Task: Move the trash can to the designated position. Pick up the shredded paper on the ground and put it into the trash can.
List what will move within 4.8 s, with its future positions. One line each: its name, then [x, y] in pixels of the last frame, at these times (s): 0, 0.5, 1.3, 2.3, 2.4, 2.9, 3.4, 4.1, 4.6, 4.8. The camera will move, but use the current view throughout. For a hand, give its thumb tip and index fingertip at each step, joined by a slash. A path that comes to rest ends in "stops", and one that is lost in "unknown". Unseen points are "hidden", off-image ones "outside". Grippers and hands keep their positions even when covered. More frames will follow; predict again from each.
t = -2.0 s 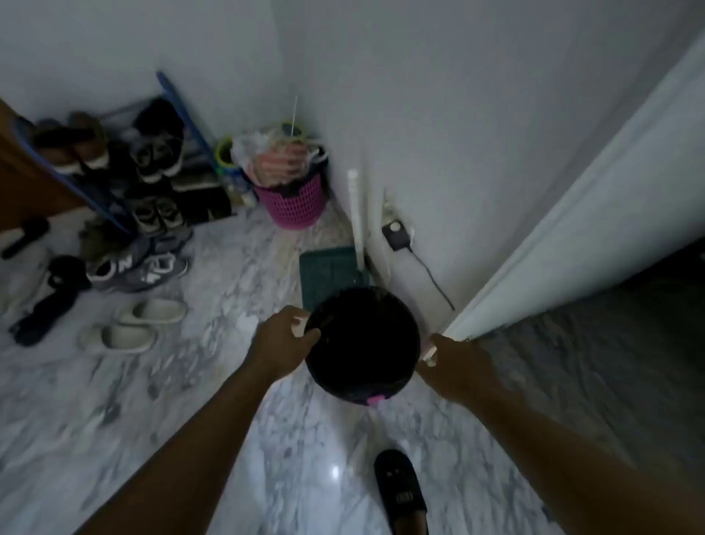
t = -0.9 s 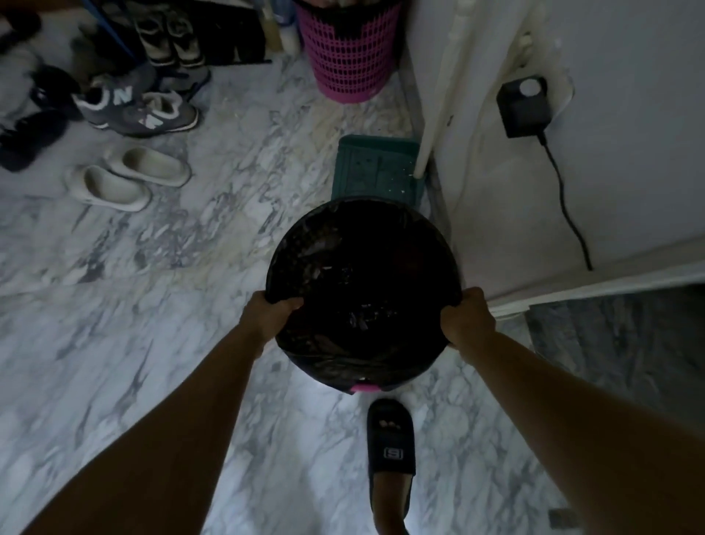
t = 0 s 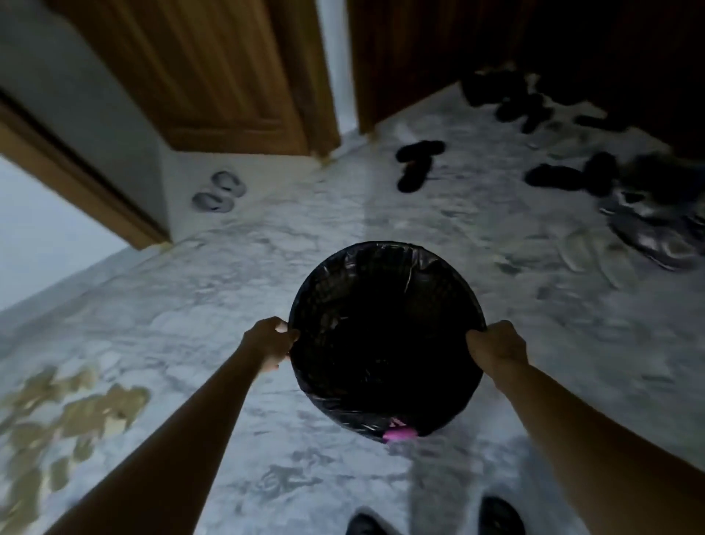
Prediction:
pink trash can with black liner: [387, 340] [232, 299] [235, 291] [215, 293] [215, 293] [215, 293] [215, 293] hidden hidden hidden
left hand: [297, 330]/[293, 334] [167, 321]/[168, 336] [195, 313]/[196, 320] outside outside outside outside outside outside outside
right hand: [468, 336]/[484, 338] [285, 262]/[298, 265] [267, 274]/[279, 270] outside outside outside outside outside outside outside

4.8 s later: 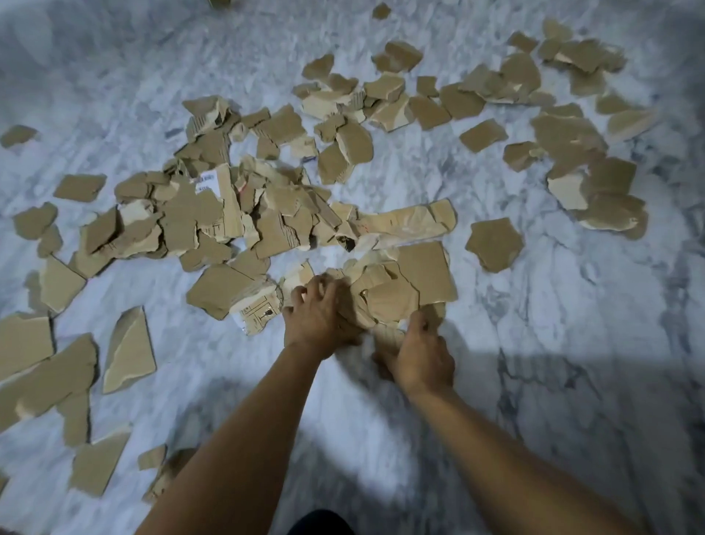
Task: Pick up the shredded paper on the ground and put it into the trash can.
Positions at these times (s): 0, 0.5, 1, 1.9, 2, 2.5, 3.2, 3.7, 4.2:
stack of torn cardboard scraps: [344, 303] [343, 305] [337, 318] [321, 297] [326, 309] [348, 317] [353, 341] [363, 337] [364, 334]
bunch of cardboard scraps with long strip: [419, 265] [415, 270] [400, 271] [410, 279] [407, 287] [408, 257] [420, 303] [417, 316] [404, 270]
left hand: [365, 341]/[339, 282] [354, 310]/[342, 295] [351, 329]/[325, 296] [324, 315]/[317, 255] [326, 321]/[324, 285] [353, 322]/[351, 291] [353, 357]/[355, 318] [373, 341]/[365, 299] [371, 339]/[365, 299]
right hand: [374, 343]/[420, 315] [406, 309]/[416, 286] [382, 316]/[397, 279] [381, 295]/[396, 279] [364, 296]/[384, 280] [379, 304]/[375, 298] [412, 322]/[423, 291] [426, 320]/[443, 286] [412, 286]/[410, 264]

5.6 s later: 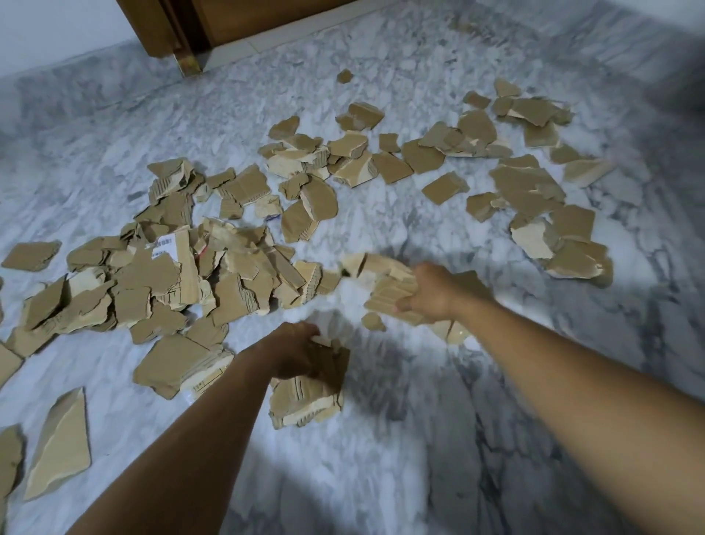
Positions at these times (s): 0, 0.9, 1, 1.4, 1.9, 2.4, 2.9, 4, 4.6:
stack of torn cardboard scraps: [311, 384] [367, 354] [366, 352] [368, 361] [528, 226] [524, 241] [520, 245] [363, 360] [373, 347]
bunch of cardboard scraps with long strip: [408, 296] [463, 321] [460, 320] [464, 326] [677, 227] [629, 259] [602, 285] [497, 303] [517, 301]
left hand: [318, 374]/[321, 346] [376, 344]/[384, 311] [378, 340]/[383, 315] [378, 356]/[382, 332] [549, 210]/[523, 203] [538, 240]/[542, 226] [537, 252]/[541, 230] [365, 360]/[365, 333] [379, 338]/[380, 311]
right hand: [393, 307]/[406, 282] [443, 320]/[482, 287] [448, 319]/[478, 285] [459, 315]/[483, 294] [639, 222]/[663, 209] [600, 257]/[617, 256] [589, 276]/[616, 273] [467, 300]/[472, 279] [491, 296]/[500, 281]

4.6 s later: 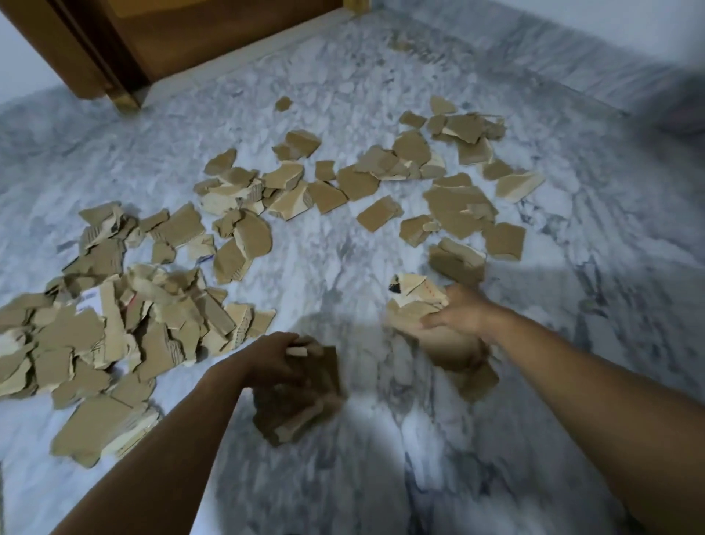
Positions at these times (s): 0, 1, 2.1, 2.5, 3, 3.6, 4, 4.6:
stack of torn cardboard scraps: [300, 392] [245, 345] [268, 331] [393, 270] outside outside outside hidden
bunch of cardboard scraps with long strip: [438, 333] [331, 415] [353, 396] [468, 292] outside outside outside hidden
left hand: [305, 382]/[308, 352] [244, 338]/[232, 309] [264, 321]/[250, 296] [398, 247]/[393, 237] outside unknown
right hand: [415, 329]/[428, 310] [323, 425]/[308, 394] [336, 393]/[325, 371] [448, 253]/[462, 241] outside unknown

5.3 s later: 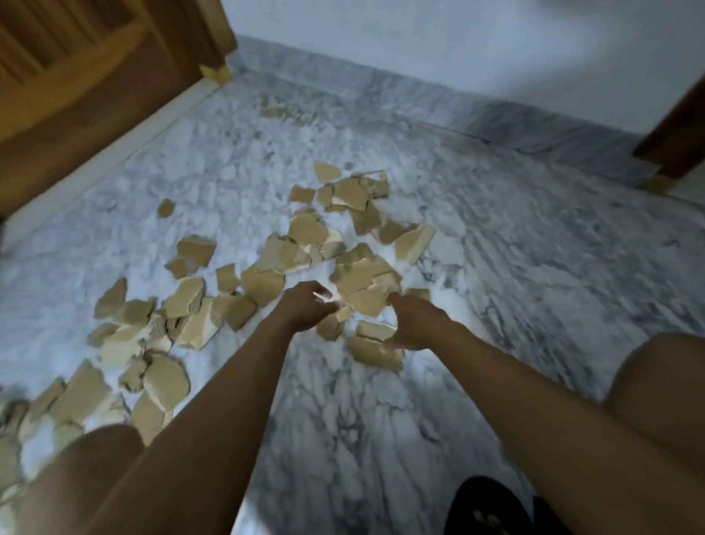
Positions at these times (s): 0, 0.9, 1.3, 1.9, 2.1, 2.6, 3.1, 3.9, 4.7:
handful of brown cardboard scraps: [336, 320] [315, 308] [304, 309] [366, 280] [378, 278] [364, 275] [367, 273] [366, 275] [337, 242]
handful of tan cardboard scraps: [376, 346] [388, 329] [405, 324] [418, 288] [431, 295] [436, 265] [420, 236] [433, 267] [401, 245]
left hand: [340, 307]/[330, 300] [335, 312]/[316, 318] [316, 309]/[290, 301] [370, 292]/[363, 275] [386, 303]/[382, 280] [354, 283]/[347, 276] [371, 271]/[362, 243] [363, 282]/[360, 270] [339, 241]/[332, 219]
right hand: [381, 350]/[388, 303] [371, 326]/[386, 311] [389, 319]/[421, 296] [424, 290]/[425, 276] [434, 294]/[436, 281] [418, 253]/[441, 235] [400, 230]/[418, 227] [413, 256]/[434, 256] [382, 246]/[393, 237]

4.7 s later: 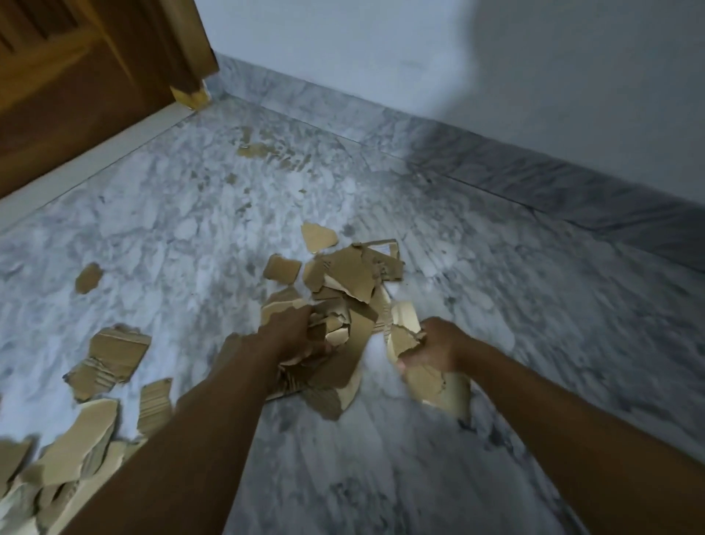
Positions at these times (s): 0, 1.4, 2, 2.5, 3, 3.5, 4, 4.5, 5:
handful of brown cardboard scraps: [328, 351] [344, 398] [344, 397] [319, 360] [339, 309] [347, 320] [341, 336] [419, 274] outside
handful of tan cardboard scraps: [424, 364] [406, 306] [377, 319] [389, 327] [399, 259] [394, 281] [406, 307] [551, 268] hidden
left hand: [331, 350]/[322, 310] [327, 399]/[333, 369] [336, 390]/[336, 367] [320, 363]/[313, 318] [334, 317]/[334, 293] [344, 327]/[344, 296] [346, 345]/[338, 312] [421, 278]/[410, 253] unknown
right hand: [395, 368]/[410, 345] [385, 308]/[398, 294] [365, 327]/[389, 303] [372, 333]/[392, 309] [382, 260]/[400, 249] [381, 289]/[398, 254] [391, 305]/[418, 277] [540, 250]/[559, 235] unknown

